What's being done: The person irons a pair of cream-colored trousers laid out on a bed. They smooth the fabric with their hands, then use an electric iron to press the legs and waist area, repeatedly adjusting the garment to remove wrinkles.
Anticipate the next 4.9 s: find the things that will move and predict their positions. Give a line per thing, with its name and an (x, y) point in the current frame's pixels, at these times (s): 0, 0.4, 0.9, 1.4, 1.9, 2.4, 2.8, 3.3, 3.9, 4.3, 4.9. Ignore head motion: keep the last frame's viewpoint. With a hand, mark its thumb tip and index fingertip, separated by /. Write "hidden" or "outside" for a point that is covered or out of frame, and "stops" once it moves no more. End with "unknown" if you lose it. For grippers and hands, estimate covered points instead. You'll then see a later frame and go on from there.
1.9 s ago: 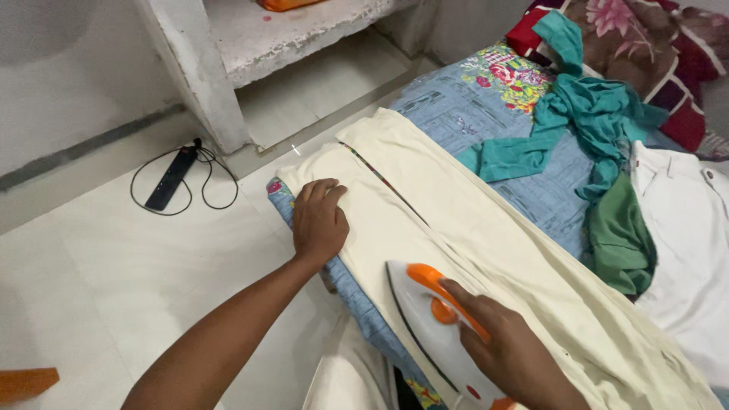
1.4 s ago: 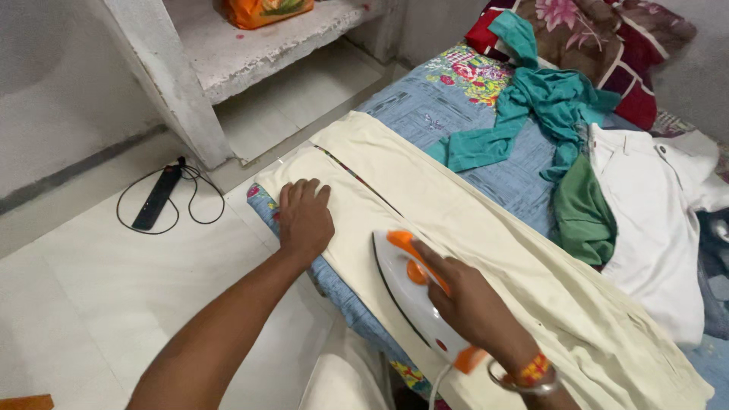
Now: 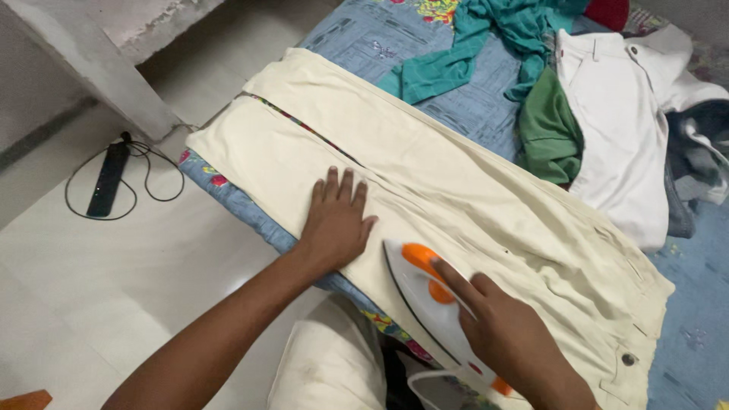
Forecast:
white and orange electric iron: (439, 307) (441, 272) (519, 356) (514, 335) (559, 361) outside (506, 313) (437, 283) (314, 209) (237, 151) (241, 144)
left hand: (371, 220)/(361, 183) (381, 240)/(386, 204) (388, 252)/(388, 211) (430, 271)/(443, 237) (484, 307)/(501, 270) (472, 302)/(494, 271) (405, 254)/(410, 215) (303, 184)/(295, 149) (238, 189)/(227, 150) (237, 188)/(220, 156) (239, 193)/(201, 155)
right hand: (469, 318)/(438, 257) (461, 271)/(443, 219) (546, 373)/(532, 305) (536, 344)/(520, 278) (580, 377)/(564, 316) outside/(614, 387) (528, 325)/(508, 272) (459, 289)/(437, 250) (329, 200)/(299, 158) (239, 135)/(205, 102) (236, 119)/(217, 90)

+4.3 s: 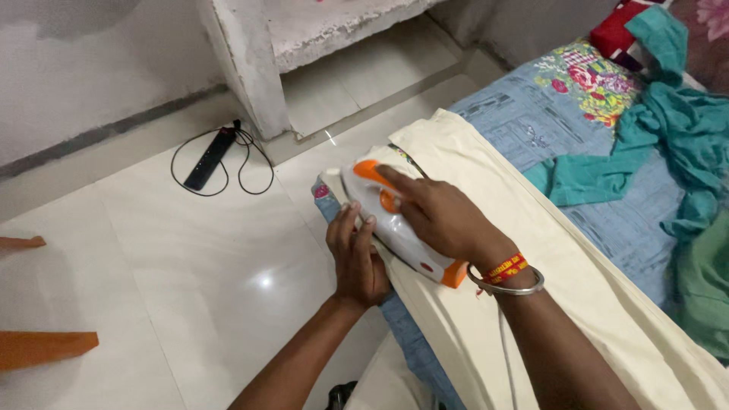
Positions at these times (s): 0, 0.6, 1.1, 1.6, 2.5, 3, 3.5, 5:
white and orange electric iron: (394, 222) (390, 210) (471, 341) outside outside outside outside outside
left hand: (367, 247)/(371, 217) (364, 250)/(347, 205) (364, 253)/(356, 209) (419, 293)/(432, 265) outside outside outside outside
right hand: (402, 207)/(380, 165) (400, 187)/(388, 151) (499, 343)/(467, 290) outside outside outside outside outside

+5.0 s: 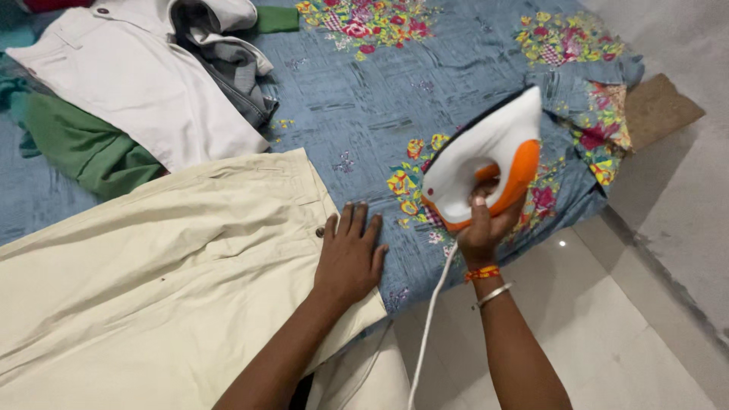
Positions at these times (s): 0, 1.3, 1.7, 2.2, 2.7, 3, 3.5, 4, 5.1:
white and orange electric iron: (484, 163) (462, 170) (463, 170) stops
cream-colored trousers: (142, 294) (142, 294) (142, 294) (142, 294) (142, 294) (90, 319) (111, 307) (148, 298) (148, 297)
left hand: (383, 248)/(374, 216) (366, 247)/(363, 219) (360, 246)/(357, 222) (353, 242)/(351, 218) (301, 200)/(320, 172) (298, 180)/(288, 144) (313, 144)/(306, 136) (343, 162)/(338, 137) outside
right hand: (479, 198)/(499, 176) (450, 214)/(476, 186) (449, 213)/(477, 187) (429, 256)/(459, 233) (350, 291)/(373, 280) (356, 294)/(381, 275) (387, 275)/(397, 281) (413, 269)/(426, 263) outside

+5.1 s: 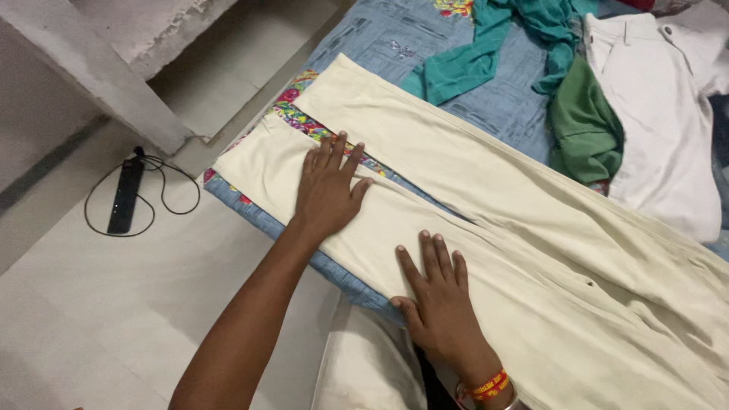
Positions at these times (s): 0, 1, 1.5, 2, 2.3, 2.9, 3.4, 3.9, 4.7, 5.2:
white and orange electric iron: outside outside outside outside outside (520, 283) (566, 386) (387, 252) (325, 201) (341, 182)
left hand: (368, 181)/(359, 143) outside outside outside (590, 320)/(604, 316) (478, 208)/(490, 204) (400, 225)/(415, 206) (339, 194)/(356, 172) (267, 173)/(265, 152) (262, 187)/(247, 150)
right hand: (395, 296)/(402, 246) outside outside outside outside (547, 302)/(526, 252) outside/(587, 376) (424, 260)/(380, 231) (328, 189)/(296, 162) (347, 168)/(322, 137)

